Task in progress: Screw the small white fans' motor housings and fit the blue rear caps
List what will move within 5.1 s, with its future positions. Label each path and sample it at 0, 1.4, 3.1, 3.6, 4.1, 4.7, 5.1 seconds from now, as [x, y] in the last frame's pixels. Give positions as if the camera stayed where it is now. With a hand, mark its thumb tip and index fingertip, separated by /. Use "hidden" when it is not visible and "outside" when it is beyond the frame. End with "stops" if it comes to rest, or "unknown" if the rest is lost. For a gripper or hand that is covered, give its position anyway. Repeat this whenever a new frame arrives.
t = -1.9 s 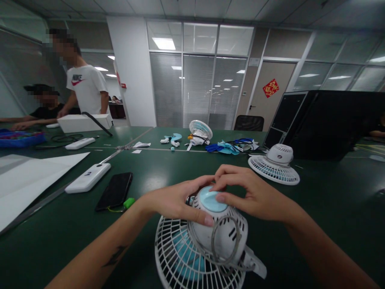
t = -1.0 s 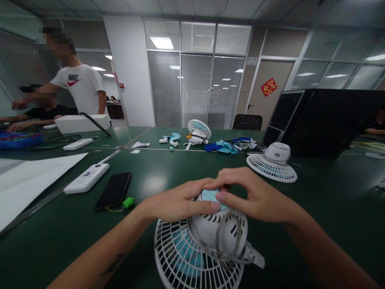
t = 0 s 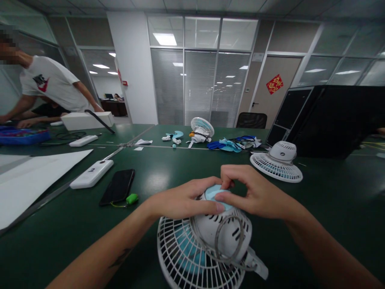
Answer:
white clip fan with blue blades: [208, 238] [208, 235] hidden hidden [364, 207] [372, 209] [372, 209]
round light blue rear cap: [217, 196] [218, 195] hidden hidden outside outside outside
left hand: [227, 210]/[231, 198] [226, 229]/[230, 187] [205, 198]/[202, 185] [195, 195]/[194, 185] stops
right hand: [213, 196]/[226, 196] [231, 177]/[217, 171] unknown

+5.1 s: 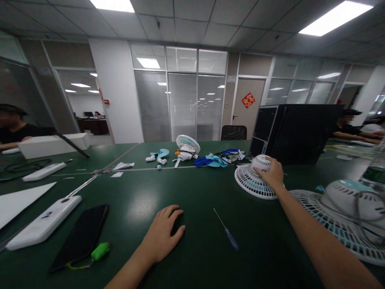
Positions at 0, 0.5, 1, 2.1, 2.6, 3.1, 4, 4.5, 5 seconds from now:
small white fan with blue blades: [258, 177] [251, 191] [252, 196] [281, 184] [269, 185] [200, 255] [190, 262] stops
round light blue rear cap: [355, 184] [355, 184] [355, 184] [355, 184] [355, 184] [355, 184] [350, 186] [302, 211] [239, 243]
left hand: [183, 226]/[184, 213] [183, 225]/[184, 213] [183, 227]/[185, 212] [182, 228]/[185, 215] [183, 228]/[184, 214] [170, 201]/[171, 197] [171, 209]/[179, 209] stops
right hand: [253, 166]/[264, 159] [249, 184]/[261, 171] [249, 190]/[262, 176] [304, 173]/[300, 174] [289, 179]/[278, 178] [215, 206]/[215, 189] [349, 180]/[358, 187] unknown

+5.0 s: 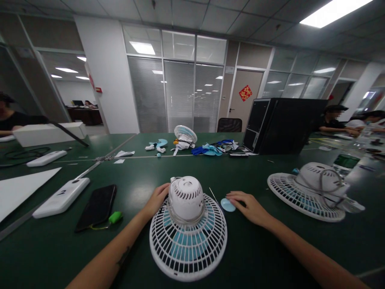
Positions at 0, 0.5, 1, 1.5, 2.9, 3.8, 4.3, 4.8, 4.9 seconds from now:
screwdriver with translucent purple-blue handle: [214, 196] [214, 196] [214, 196] [214, 196] [210, 195] [232, 168] [194, 159] [218, 184] [219, 186]
tiny metal screw: hidden hidden hidden hidden hidden [218, 195] [218, 195] [212, 184] [211, 181]
right hand: [232, 198]/[227, 197] [269, 188]/[266, 191] [229, 194]/[228, 195] [220, 194]/[218, 194] [224, 207]/[217, 210] [239, 158]/[242, 150] [203, 151]/[204, 137] [216, 191]/[223, 189] [217, 194]/[222, 193]

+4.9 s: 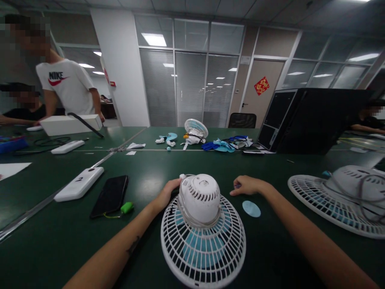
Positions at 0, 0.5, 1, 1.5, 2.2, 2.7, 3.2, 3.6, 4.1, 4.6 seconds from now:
small white fan with blue blades: [202, 227] [202, 228] [215, 237] [216, 238] [220, 237] [221, 230] stops
screwdriver with translucent purple-blue handle: [238, 185] [237, 163] [227, 176] [223, 181] [236, 156] [218, 161] [212, 164] [213, 163] [212, 163] [209, 156]
tiny metal screw: [227, 180] [222, 169] [207, 186] hidden hidden hidden hidden hidden hidden hidden
left hand: [185, 180]/[192, 184] [179, 174]/[190, 184] [188, 182]/[202, 192] [188, 182]/[202, 192] [217, 216]/[214, 183] [230, 211]/[220, 187] [231, 211]/[219, 188] [232, 212]/[218, 189] [232, 212]/[220, 187] [208, 183]/[222, 183]
right hand: [230, 193]/[236, 192] [221, 171]/[222, 171] [209, 188]/[208, 190] [206, 189]/[211, 192] [244, 125]/[238, 125] [219, 139]/[215, 139] [213, 142]/[212, 143] [214, 142]/[214, 144] [210, 146]/[204, 142] [209, 147]/[200, 130]

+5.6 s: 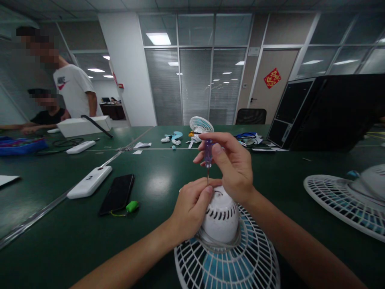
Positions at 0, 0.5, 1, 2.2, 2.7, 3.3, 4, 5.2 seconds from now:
screwdriver with translucent purple-blue handle: [208, 158] [202, 159] [204, 157] [206, 159] [208, 159] [211, 161] [217, 162] [210, 160]
left hand: [212, 185]/[228, 184] [211, 186]/[226, 186] [213, 185]/[225, 192] [212, 187]/[228, 187] [212, 187]/[229, 186] [211, 185]/[222, 177] [214, 185]/[227, 189] [214, 184]/[227, 183]
right hand: [210, 145]/[202, 138] [205, 149]/[196, 152] [200, 153]/[203, 154] [208, 150]/[197, 137] [206, 151]/[201, 139] [207, 148]/[202, 141] [218, 145]/[216, 145] [209, 156]/[205, 140]

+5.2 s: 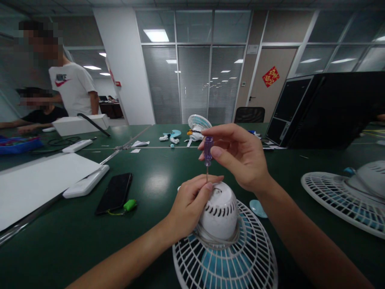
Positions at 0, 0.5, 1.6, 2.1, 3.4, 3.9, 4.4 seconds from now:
round light blue rear cap: [257, 208] [257, 208] [257, 208] [257, 208] [257, 208] [260, 210] [228, 208]
screwdriver with translucent purple-blue handle: [208, 156] [210, 154] [212, 154] [210, 155] [245, 191] [248, 194] hidden
left hand: [212, 182]/[226, 181] [212, 182]/[223, 180] [212, 182]/[227, 183] [212, 182]/[227, 184] [207, 182]/[223, 184] [219, 198]/[221, 176] [235, 228]/[211, 163]
right hand: [207, 152]/[203, 136] [202, 153]/[202, 137] [201, 162]/[201, 130] [199, 162]/[200, 144] [242, 191]/[247, 192] [259, 220]/[257, 205] [236, 215]/[222, 182]

